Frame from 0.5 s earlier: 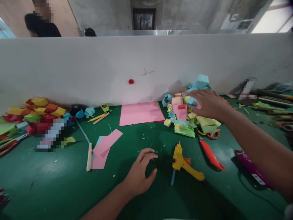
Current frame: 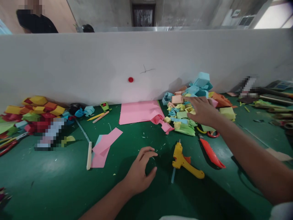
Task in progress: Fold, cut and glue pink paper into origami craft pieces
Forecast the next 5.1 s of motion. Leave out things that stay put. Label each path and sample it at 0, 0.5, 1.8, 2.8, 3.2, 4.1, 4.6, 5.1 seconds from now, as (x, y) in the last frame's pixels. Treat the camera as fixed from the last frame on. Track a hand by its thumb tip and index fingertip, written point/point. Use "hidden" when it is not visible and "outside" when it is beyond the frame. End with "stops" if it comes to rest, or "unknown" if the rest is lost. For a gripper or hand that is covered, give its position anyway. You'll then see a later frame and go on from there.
small pink origami box: (158, 119) (151, 123) (201, 75) (198, 94) (194, 101) (185, 108) stops
left hand: (152, 168)/(158, 156) (152, 167)/(157, 154) (150, 163)/(154, 150) (150, 160)/(152, 148) (150, 161)/(152, 148) (150, 161)/(153, 149) stops
right hand: (188, 113)/(184, 99) (156, 133)/(157, 116) (205, 79)/(205, 68) (200, 96)/(201, 83) (194, 104)/(193, 92) (192, 113)/(187, 104) (191, 109)/(187, 106) (190, 111)/(186, 107)

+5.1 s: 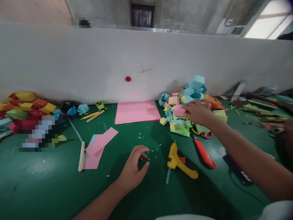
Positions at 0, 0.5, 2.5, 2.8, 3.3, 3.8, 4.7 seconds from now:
large pink paper sheet: (137, 112) (137, 112) (137, 112) (137, 112) (137, 112) (135, 117) (127, 134)
left hand: (146, 161)/(150, 151) (146, 161)/(149, 151) outside/(163, 156) (121, 142)/(123, 134) (121, 124)/(123, 119) unknown
right hand: (185, 112)/(181, 108) (189, 108)/(183, 101) (204, 146)/(203, 149) (195, 151)/(193, 150) stops

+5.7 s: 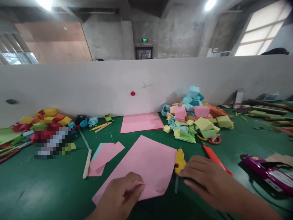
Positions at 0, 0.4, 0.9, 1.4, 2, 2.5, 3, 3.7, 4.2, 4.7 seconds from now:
large pink paper sheet: (142, 168) (154, 164) (153, 157) (147, 160) (148, 157) (148, 155) (142, 155) (143, 149) (138, 145) (138, 145)
yellow hot glue gun: (180, 162) (180, 162) (180, 162) (180, 162) (180, 162) (180, 162) (191, 163) (204, 164) stops
left hand: (143, 184)/(142, 191) (141, 168)/(141, 167) (130, 176)/(130, 156) (128, 173)/(134, 156) (135, 186)/(140, 166) (137, 183)/(141, 162) (131, 185)/(140, 159) (135, 177)/(141, 158) (173, 168)/(174, 165) (173, 162)/(172, 165)
right hand: (186, 180)/(179, 179) (163, 186)/(150, 161) (168, 167)/(158, 170) (166, 180)/(151, 165) (173, 176)/(160, 157) (205, 179)/(201, 158) unknown

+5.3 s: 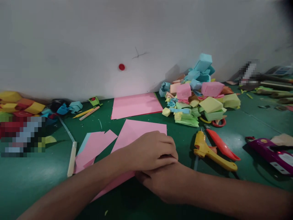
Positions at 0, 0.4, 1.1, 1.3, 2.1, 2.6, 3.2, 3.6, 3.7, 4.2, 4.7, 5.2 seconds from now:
large pink paper sheet: (130, 139) (128, 163) (135, 151) (136, 148) (141, 137) (144, 152) (145, 153) (148, 153) (147, 155) (142, 157) (143, 159) (138, 161)
left hand: (179, 161)/(176, 165) (165, 139)/(164, 145) unknown
right hand: (152, 183)/(138, 175) (148, 184)/(141, 177) (157, 188)/(149, 178) (158, 187)/(152, 179) (164, 167)/(151, 148) (161, 183)/(148, 158) (160, 184)/(152, 151) (159, 196)/(147, 165) (161, 193)/(148, 169) (163, 192)/(146, 173) (164, 187)/(153, 152) (165, 168)/(153, 148)

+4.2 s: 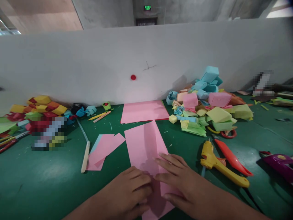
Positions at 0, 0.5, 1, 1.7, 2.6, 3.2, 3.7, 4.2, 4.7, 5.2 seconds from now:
large pink paper sheet: (149, 160) (150, 162) (144, 163) (139, 159) (140, 161) (142, 157) (136, 154) (134, 155) (137, 154) (143, 154)
bunch of pink and blue paper strips: (102, 150) (102, 150) (102, 150) (102, 150) (102, 150) (102, 150) (102, 150) (102, 150) (102, 150) (100, 156)
left hand: (151, 203)/(150, 198) (150, 202)/(161, 201) (149, 198)/(153, 190) (141, 192)/(160, 174) (137, 189)/(154, 163) (140, 170)/(147, 154) (144, 185)/(155, 168) (143, 184)/(157, 169) (140, 178)/(148, 175) unknown
right hand: (167, 196)/(152, 175) (168, 191)/(159, 155) (170, 173)/(159, 151) (171, 179)/(154, 165) (171, 183)/(153, 166) (173, 179)/(156, 164) (175, 166)/(159, 156) (183, 172)/(158, 164) (176, 166)/(162, 157) (179, 165)/(170, 149)

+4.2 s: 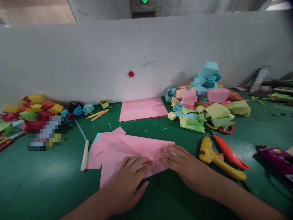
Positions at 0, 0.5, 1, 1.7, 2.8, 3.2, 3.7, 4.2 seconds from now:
large pink paper sheet: (133, 153) (137, 151) (142, 151) (144, 148) stops
bunch of pink and blue paper strips: (96, 151) (96, 151) (97, 156) (97, 159) (96, 151) (95, 151) (92, 151) (92, 151)
cream stick-shaped craft tool: (85, 155) (85, 155) (85, 155) (85, 155) (82, 158) (81, 157) (76, 157) (67, 158)
left hand: (143, 180)/(156, 165) (140, 175)/(148, 172) unknown
right hand: (182, 168)/(157, 161) (175, 162)/(161, 153) (178, 161)/(169, 145) stops

